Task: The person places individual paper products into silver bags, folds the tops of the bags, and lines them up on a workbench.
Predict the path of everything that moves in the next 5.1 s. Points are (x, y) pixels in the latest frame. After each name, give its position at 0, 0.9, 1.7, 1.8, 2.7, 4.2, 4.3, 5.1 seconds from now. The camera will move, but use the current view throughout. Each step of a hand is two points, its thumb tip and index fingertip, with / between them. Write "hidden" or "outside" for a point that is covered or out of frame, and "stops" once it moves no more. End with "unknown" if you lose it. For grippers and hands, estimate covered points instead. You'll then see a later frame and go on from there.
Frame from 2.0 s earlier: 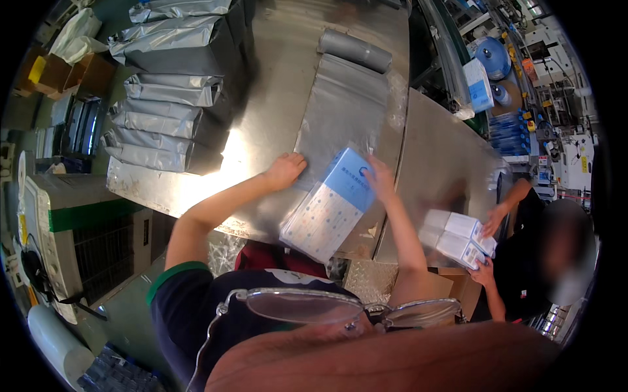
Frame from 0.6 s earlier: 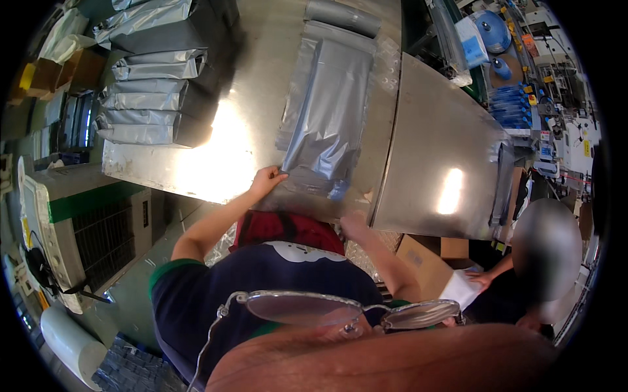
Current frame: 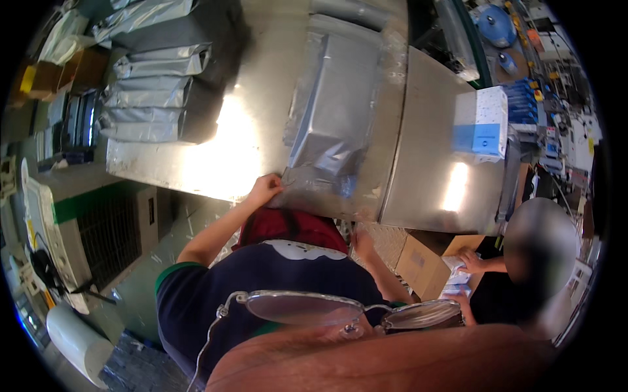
blue and white tissue pack: (489, 122) (489, 122) (464, 140) (444, 133) (318, 185) hidden hidden hidden
silver plastic bag: (337, 113) (317, 102) (302, 90) (265, 61) (151, 50) stops
silver plastic bag: hidden hidden (407, 111) (407, 111) (336, 76) (338, 112) (334, 110) (342, 101)
adhesive liner strip: hidden hidden hidden hidden hidden (288, 177) (310, 182) hidden
left hand: (280, 185)/(282, 180) (287, 106)/(294, 109) (279, 107)/(265, 79) (217, 82)/(216, 37) (308, 121)/(310, 116) (289, 181)/(289, 184) (284, 186)/(286, 185) (301, 123)/(296, 124)
right hand: (351, 228)/(353, 225) (346, 152)/(354, 128) (470, 135)/(477, 123) (458, 148)/(464, 131) (336, 137)/(337, 125) (293, 176)/(296, 175) (327, 190)/(329, 191) (353, 145)/(354, 146)

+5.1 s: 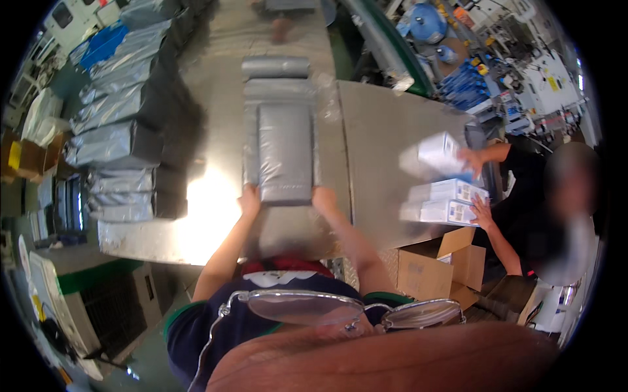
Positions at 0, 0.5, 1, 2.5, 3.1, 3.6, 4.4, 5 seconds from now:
blue and white tissue pack: hidden hidden hidden (436, 121) (384, 123) (293, 226) (287, 224) hidden
silver plastic bag: (286, 154) (277, 164) (231, 160) (110, 183) stops
silver plastic bag: hidden (280, 160) (280, 160) (280, 160) (280, 160) (279, 144) (279, 142) (281, 168)
left hand: (259, 185)/(255, 186) (262, 194)/(239, 162) (210, 185)/(204, 137) (234, 208)/(226, 197) (220, 186)/(217, 183) (260, 193)/(262, 187) (254, 194)/(251, 188) (259, 245)/(255, 248)
right hand: (312, 190)/(313, 190) (362, 152)/(369, 139) (356, 157)/(363, 145) (432, 124)/(452, 116) (398, 137)/(406, 120) (310, 201)/(305, 195) (312, 184)/(313, 182) (309, 256)/(311, 249)

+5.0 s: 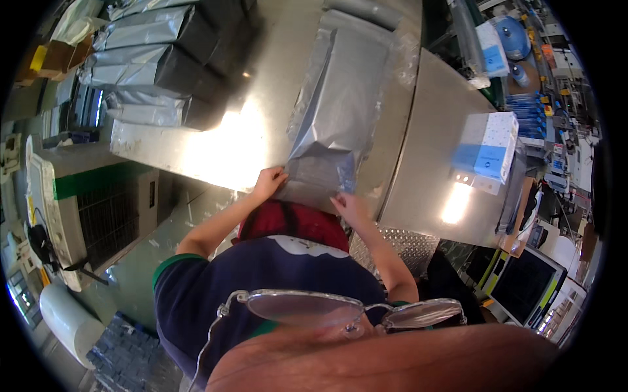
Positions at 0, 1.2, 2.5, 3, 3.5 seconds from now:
blue and white tissue pack: (493, 49) (493, 49) hidden (425, 141) (334, 171)
silver plastic bag: (339, 110) (339, 92) (258, 128) (124, 115) (134, 104)
silver plastic bag: hidden hidden (335, 96) (335, 96) (343, 79)
left hand: (286, 178)/(280, 181) (294, 120)/(291, 124) (246, 157)/(247, 115) (98, 128)/(98, 97) (306, 132)/(310, 125)
right hand: (333, 208)/(336, 202) (350, 147)/(351, 151) (461, 153)/(478, 141) (436, 156)/(457, 126) (376, 154)/(381, 135)

